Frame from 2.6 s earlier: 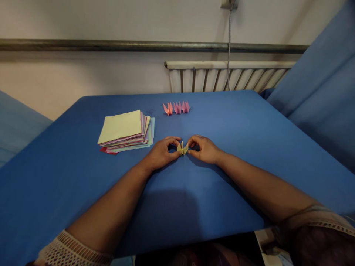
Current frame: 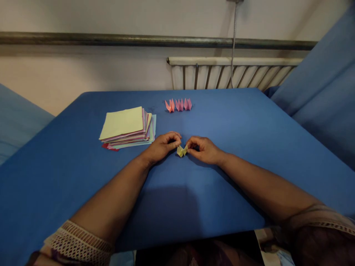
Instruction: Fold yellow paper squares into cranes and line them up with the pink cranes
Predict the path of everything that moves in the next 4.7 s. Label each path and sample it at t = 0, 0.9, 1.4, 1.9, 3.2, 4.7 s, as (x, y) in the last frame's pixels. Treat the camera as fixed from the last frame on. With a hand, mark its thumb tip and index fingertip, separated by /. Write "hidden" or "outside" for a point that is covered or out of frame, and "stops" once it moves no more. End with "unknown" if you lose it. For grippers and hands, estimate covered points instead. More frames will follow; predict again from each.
yellow paper crane: (182, 151) (183, 150) (182, 152) (183, 153) (185, 144) (184, 145)
left hand: (182, 144)/(179, 146) (182, 146)/(186, 137) (183, 151)/(183, 147) (183, 147)/(182, 147) (182, 145)/(181, 146) (180, 147)/(179, 147)
right hand: (188, 151)/(187, 151) (188, 150)/(187, 150) (187, 150)/(186, 151) (188, 152)/(186, 152) (192, 145)/(191, 146) (193, 146)/(192, 146)

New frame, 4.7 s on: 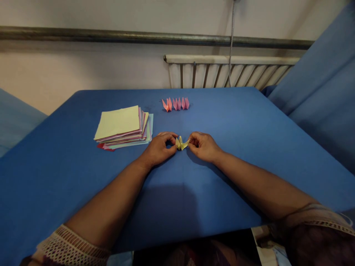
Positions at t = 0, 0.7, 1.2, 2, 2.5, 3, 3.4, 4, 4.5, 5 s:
yellow paper crane: (181, 145) (180, 144) (179, 145) (181, 144) (179, 155) (178, 154) (179, 151) (190, 133) (193, 103) (190, 103)
left hand: (177, 147)/(176, 147) (177, 145)/(175, 144) (177, 143)/(174, 142) (171, 133)/(168, 135) (180, 145)/(181, 146) (180, 140)/(178, 146) (172, 130)/(180, 132) (177, 135)/(177, 137) (179, 140)/(181, 143) (178, 139)/(180, 142)
right hand: (190, 145)/(189, 146) (186, 146)/(186, 142) (184, 146)/(185, 142) (186, 145)/(186, 146) (183, 150)/(184, 150) (184, 150)/(184, 151) (186, 148)/(184, 150) (197, 134)/(195, 134) (197, 103)/(197, 103) (194, 105)/(193, 104)

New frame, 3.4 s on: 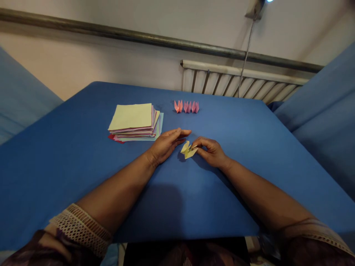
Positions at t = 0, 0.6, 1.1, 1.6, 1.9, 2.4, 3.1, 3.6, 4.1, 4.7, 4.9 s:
yellow paper crane: (188, 151) (198, 135) (203, 108) (199, 107) (199, 107) (199, 107) (202, 107) stops
left hand: (184, 130)/(190, 133) (187, 135)/(185, 137) (188, 141)/(188, 144) (186, 140)/(187, 143) (186, 140)/(187, 142) (186, 140)/(186, 142) (187, 140)/(188, 143) (155, 126)/(157, 122) (133, 123)/(134, 124) (132, 119)/(130, 121) (126, 115)/(129, 114)
right hand: (193, 148)/(191, 150) (204, 137)/(202, 137) (206, 108)/(206, 108) (203, 109)/(202, 109) (202, 109)/(202, 109) (202, 109)/(202, 109) (206, 119)/(206, 117) (184, 149)/(183, 145) (183, 151)/(181, 148) stops

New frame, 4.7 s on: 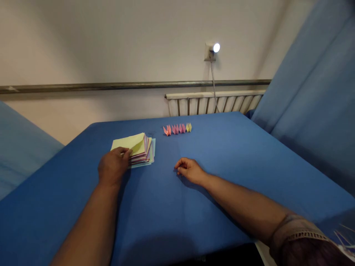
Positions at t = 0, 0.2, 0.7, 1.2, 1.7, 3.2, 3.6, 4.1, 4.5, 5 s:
yellow paper square: (129, 143) (130, 144) (180, 152) (179, 152) (178, 156) (183, 158) (180, 156) (180, 161) stops
left hand: (129, 151)/(128, 153) (125, 148)/(127, 147) (175, 165)/(178, 166) (163, 152)/(160, 147) (172, 160)/(169, 152) (173, 164)/(177, 164) (175, 163)/(172, 153) (175, 162)/(174, 164) stops
right hand: (178, 171)/(175, 169) (177, 171)/(175, 168) (185, 150)/(182, 150) (186, 154)/(185, 149) (186, 151)/(188, 149) (188, 163)/(193, 157) (188, 161)/(190, 157) (185, 159)/(186, 162) stops

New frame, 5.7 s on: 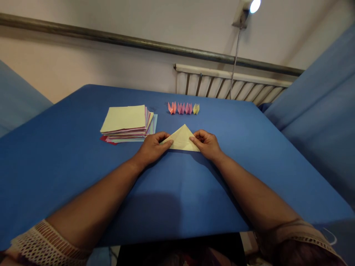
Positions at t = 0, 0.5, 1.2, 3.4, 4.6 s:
yellow paper square: (184, 139) (179, 139) (177, 141) (176, 139) (178, 138)
left hand: (174, 141)/(172, 143) (170, 142)/(170, 135) (180, 168)/(165, 151) (193, 148)/(192, 137) (176, 155)/(177, 138)
right hand: (190, 139)/(192, 141) (179, 157)/(174, 146) (176, 165)/(174, 149) unknown

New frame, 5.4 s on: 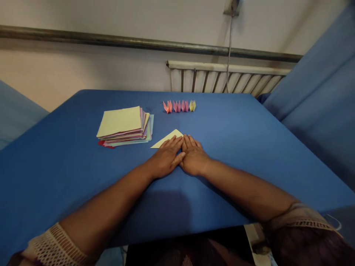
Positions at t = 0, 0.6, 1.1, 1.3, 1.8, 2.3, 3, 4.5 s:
yellow paper square: (173, 138) (177, 140) (178, 139) (178, 140) (177, 139) (182, 144) stops
left hand: (183, 154)/(182, 139) (181, 158)/(171, 140) (178, 147)/(177, 137) (175, 145)/(176, 136) (173, 147)/(177, 144) (171, 149)/(174, 141) (174, 147)/(176, 147) (172, 147)/(171, 134)
right hand: (176, 157)/(181, 139) (193, 140)/(199, 129) (183, 144)/(186, 139) (182, 145)/(184, 140) (182, 145)/(181, 144) (192, 137)/(185, 130) (197, 155)/(193, 144) (186, 144)/(187, 133)

